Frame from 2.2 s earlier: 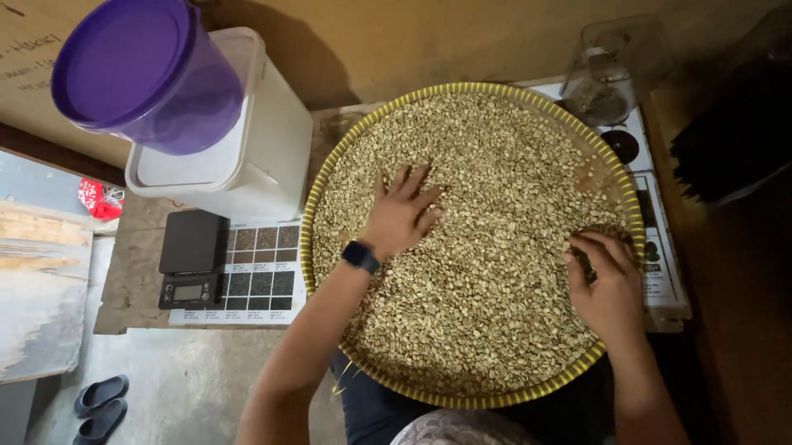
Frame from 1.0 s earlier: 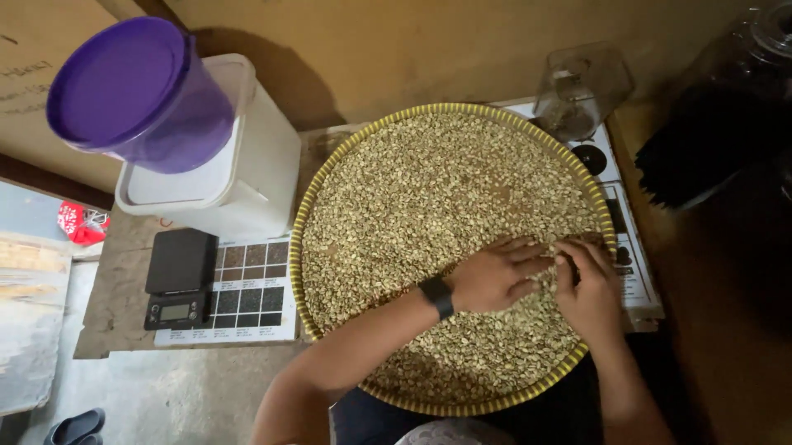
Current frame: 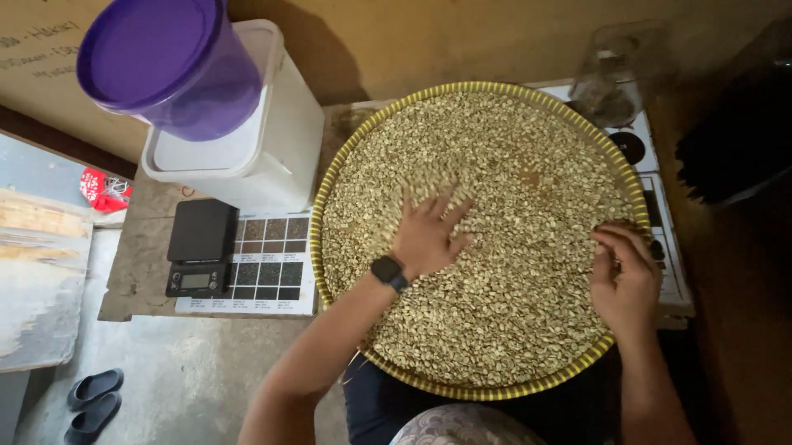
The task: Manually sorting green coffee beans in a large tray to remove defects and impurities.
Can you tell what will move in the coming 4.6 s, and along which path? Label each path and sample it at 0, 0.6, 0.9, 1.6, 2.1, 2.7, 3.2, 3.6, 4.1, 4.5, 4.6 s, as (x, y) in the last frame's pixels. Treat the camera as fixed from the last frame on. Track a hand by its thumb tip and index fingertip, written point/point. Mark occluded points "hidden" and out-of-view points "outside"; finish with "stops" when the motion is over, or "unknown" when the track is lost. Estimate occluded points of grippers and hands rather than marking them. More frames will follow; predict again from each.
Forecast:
left hand: (475, 235)/(472, 198) (410, 182)/(386, 148) (472, 162)/(448, 114) (533, 307)/(550, 260) (403, 272)/(382, 213) (500, 312)/(482, 257) (470, 219)/(473, 201) (442, 215)/(436, 172) (439, 211)/(421, 164) (433, 200)/(418, 161) (432, 202)/(420, 163)
right hand: (602, 253)/(597, 236) (592, 250)/(593, 237) (589, 252)/(592, 237) (586, 245)/(583, 234) (581, 256)/(582, 241) (578, 255)/(580, 240) (570, 263)/(571, 242) (568, 251)/(574, 225) (488, 189)/(518, 147) (430, 270)/(432, 225) (437, 269)/(428, 234)

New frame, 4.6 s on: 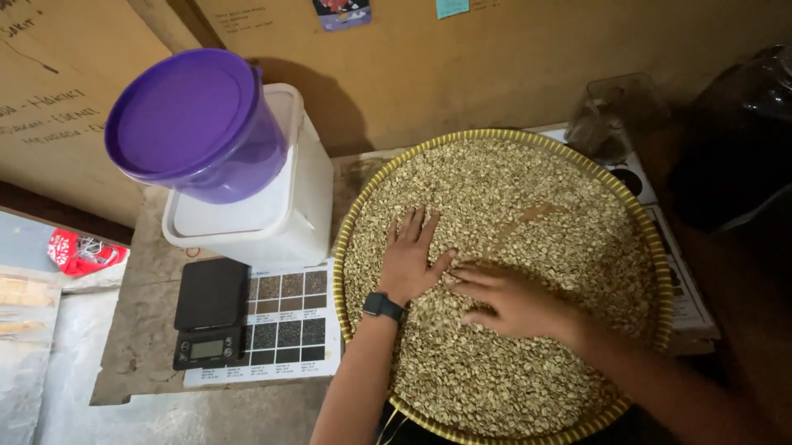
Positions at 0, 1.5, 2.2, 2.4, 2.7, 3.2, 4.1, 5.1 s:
right hand: (464, 317)/(448, 281) (515, 312)/(507, 304) (522, 195)/(518, 193) (523, 205)/(519, 193) (511, 209)/(514, 190) (600, 113)/(604, 104) (523, 213)/(518, 207) (500, 223)/(506, 231)

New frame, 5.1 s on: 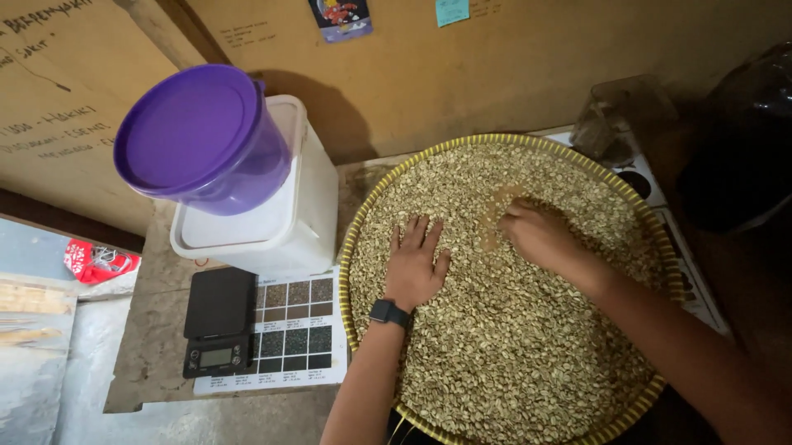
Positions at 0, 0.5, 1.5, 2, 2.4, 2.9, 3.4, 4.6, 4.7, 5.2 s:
right hand: (503, 228)/(509, 236) (503, 225)/(501, 221) (607, 127)/(615, 128) (511, 214)/(506, 211) (511, 213)/(506, 207) (586, 138)/(583, 142) (571, 153)/(568, 146) (491, 237)/(491, 231) (488, 236)/(487, 229) (517, 207)/(521, 200)

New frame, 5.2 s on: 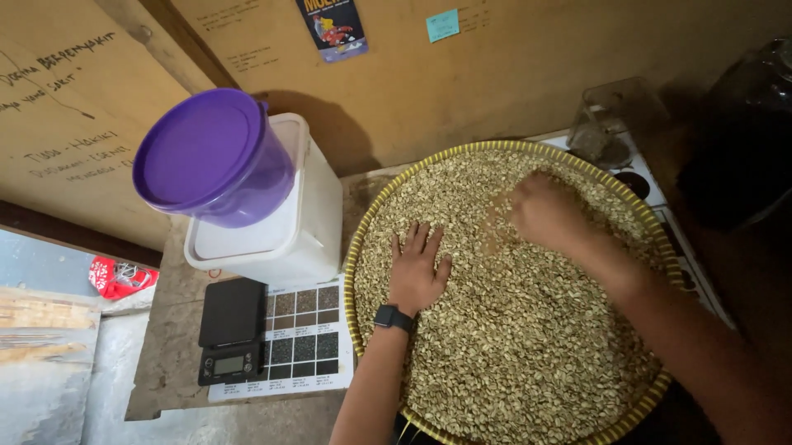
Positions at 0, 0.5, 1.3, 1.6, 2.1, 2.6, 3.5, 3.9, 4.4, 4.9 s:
left hand: (446, 254)/(441, 226) (447, 257)/(439, 228) (472, 262)/(469, 229) (526, 305)/(527, 262) (430, 251)/(427, 246) (460, 265)/(458, 261) (482, 241)/(472, 235) (537, 189)/(531, 190) (622, 111)/(611, 110) (527, 197)/(498, 177)
right hand: (520, 210)/(524, 203) (618, 117)/(626, 113) (542, 223)/(535, 217) (545, 221)/(538, 219) (553, 226)/(542, 221) (554, 229)/(546, 223) (547, 235)/(540, 227) (548, 231)/(541, 225) (555, 228)/(545, 220) (557, 219)/(549, 215)

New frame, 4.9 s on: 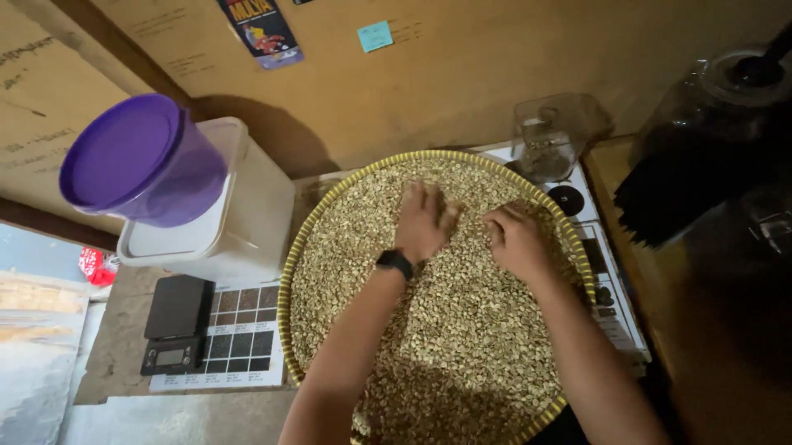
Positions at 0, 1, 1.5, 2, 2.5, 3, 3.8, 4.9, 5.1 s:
left hand: (459, 206)/(438, 185) (465, 331)/(471, 295) (393, 259)/(380, 219) (410, 244)/(385, 202) (483, 328)/(482, 280) (388, 338)/(386, 287) (452, 301)/(462, 266) (365, 292)/(352, 259) (356, 288)/(349, 258)
right hand: (493, 227)/(486, 223) (495, 232)/(489, 227) (495, 234)/(492, 230) (492, 237)/(488, 232) (497, 232)/(488, 225) (496, 232)/(489, 226) (482, 236)/(483, 230) (423, 380)/(412, 302) (389, 360)/(369, 305)

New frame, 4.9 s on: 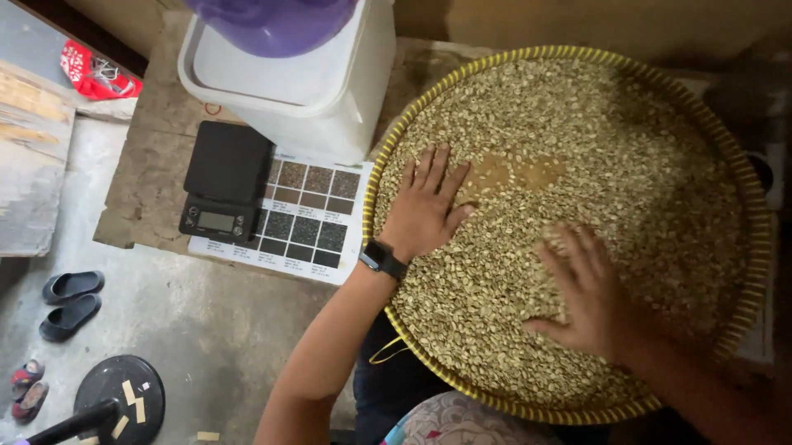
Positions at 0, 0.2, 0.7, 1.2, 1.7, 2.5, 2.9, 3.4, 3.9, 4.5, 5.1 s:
left hand: (473, 209)/(465, 162) (470, 201)/(463, 160) (461, 201)/(459, 163) (459, 202)/(456, 168) (460, 197)/(459, 165) stops
right hand: (521, 325)/(538, 240) (477, 290)/(474, 225) (523, 186)/(520, 127) (558, 207)/(566, 170) (504, 269)/(498, 273) (499, 257)/(496, 254) (510, 259)/(512, 257) (737, 146)/(744, 145) outside (542, 249)/(543, 245) (533, 242)/(539, 240)

